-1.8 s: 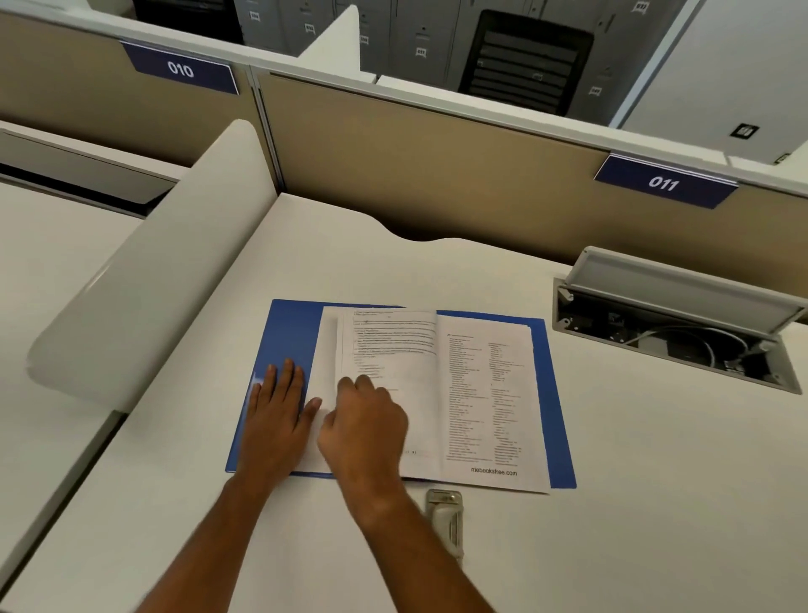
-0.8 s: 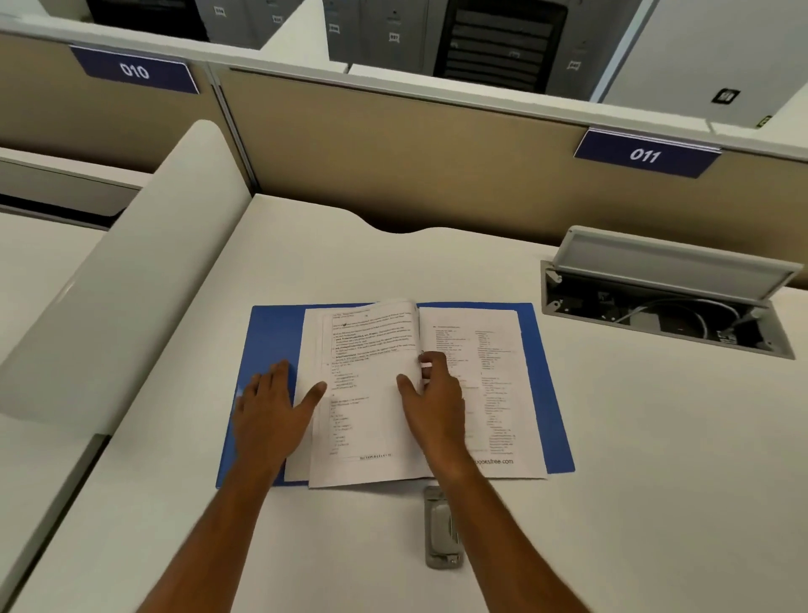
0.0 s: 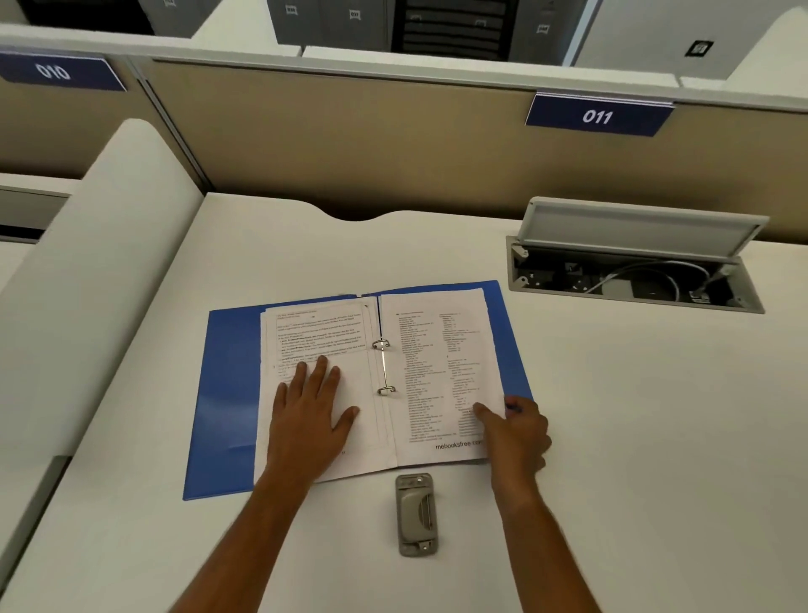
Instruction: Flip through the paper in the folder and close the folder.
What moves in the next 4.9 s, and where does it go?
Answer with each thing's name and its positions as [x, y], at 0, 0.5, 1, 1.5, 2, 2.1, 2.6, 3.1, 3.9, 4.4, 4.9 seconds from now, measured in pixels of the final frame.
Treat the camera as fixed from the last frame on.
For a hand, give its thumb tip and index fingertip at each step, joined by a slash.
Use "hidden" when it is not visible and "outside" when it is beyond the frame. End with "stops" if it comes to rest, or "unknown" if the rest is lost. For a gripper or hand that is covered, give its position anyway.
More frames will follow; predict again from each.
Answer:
stack of printed paper sheets: [383, 383] [386, 382] [378, 384] [382, 383] [380, 385] [380, 385] [358, 384] [317, 391] [322, 392] stops
left hand: [355, 404]/[332, 370] [330, 382]/[322, 373] [280, 380]/[276, 392] [270, 388]/[251, 391] [272, 388]/[247, 386] [272, 388]/[247, 386] [273, 387]/[249, 386] [256, 379]/[246, 389] [207, 403]/[196, 427] [209, 412]/[204, 424] [213, 415]/[189, 418]
right hand: [473, 404]/[497, 403] [409, 376]/[412, 389] [326, 390]/[336, 398] [475, 384]/[502, 386] [468, 377]/[488, 377] [468, 380]/[482, 383] [413, 354]/[431, 332] [280, 402]/[290, 383] [345, 421]/[366, 385] [297, 536]/[316, 428] [298, 488]/[307, 451]

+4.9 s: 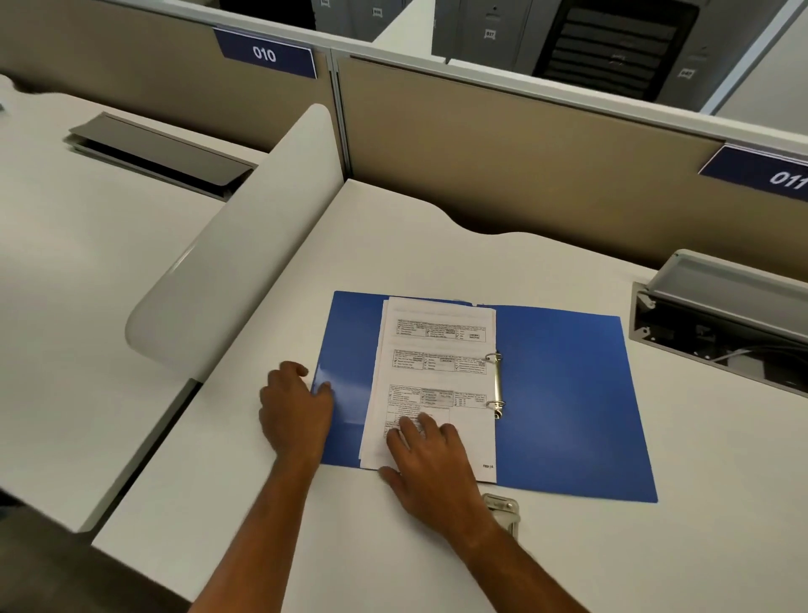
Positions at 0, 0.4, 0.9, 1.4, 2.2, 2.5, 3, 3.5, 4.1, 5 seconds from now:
blue ring binder folder: [480, 392] [480, 392] [480, 392] [480, 392] [517, 402] [537, 398] [614, 405] [556, 401] [577, 400] [524, 303]
stack of printed paper sheets: [432, 388] [438, 388] [462, 381] [575, 399] [638, 412] [638, 412] [638, 412] hidden hidden hidden
left hand: [327, 383]/[305, 379] [384, 391]/[374, 393] [416, 359]/[426, 382] [347, 387]/[306, 377] [382, 394]/[322, 393] [366, 369]/[351, 382] [542, 317]/[514, 327] [644, 413]/[621, 402] [522, 410]/[483, 369] [480, 323]/[448, 288]
right hand: [388, 474]/[400, 441] [373, 457]/[392, 416] [431, 378]/[445, 371] [602, 407]/[607, 397] [550, 439]/[563, 407] [553, 434]/[563, 409] [625, 417]/[639, 414] [654, 415]/[626, 425] [587, 464]/[616, 423] [509, 359]/[541, 316]

